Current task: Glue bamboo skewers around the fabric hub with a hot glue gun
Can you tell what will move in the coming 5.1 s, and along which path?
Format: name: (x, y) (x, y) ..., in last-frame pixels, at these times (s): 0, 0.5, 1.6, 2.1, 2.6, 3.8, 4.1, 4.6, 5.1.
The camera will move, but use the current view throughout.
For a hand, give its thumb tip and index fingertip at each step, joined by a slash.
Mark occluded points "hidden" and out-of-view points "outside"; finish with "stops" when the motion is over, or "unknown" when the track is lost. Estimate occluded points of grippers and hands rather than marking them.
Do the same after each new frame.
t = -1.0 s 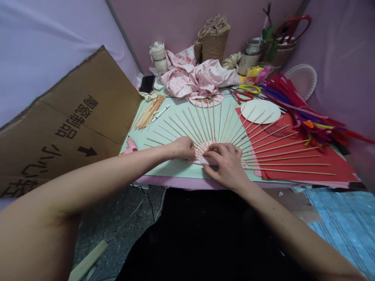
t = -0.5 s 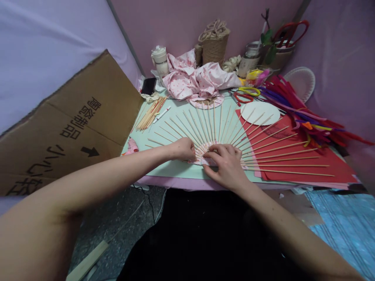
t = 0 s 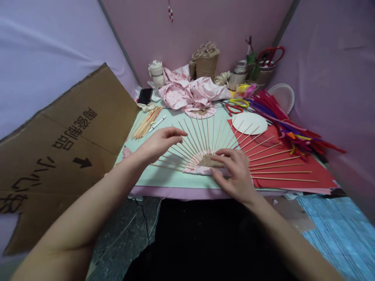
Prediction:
left hand: (184, 141)/(187, 139) (192, 167)/(195, 171) (224, 194)/(213, 200) (243, 214)/(227, 212) (214, 194)/(213, 203) (208, 169)/(212, 143) (213, 156)/(214, 156) (243, 183)/(248, 182) (224, 187)/(232, 185)
right hand: (214, 166)/(212, 159) (229, 178)/(224, 171) (220, 199)/(213, 198) (248, 192)/(244, 205) (279, 232)/(279, 232) (218, 178)/(214, 145) (268, 156)/(268, 161) (335, 222)/(336, 231) (287, 213)/(287, 215)

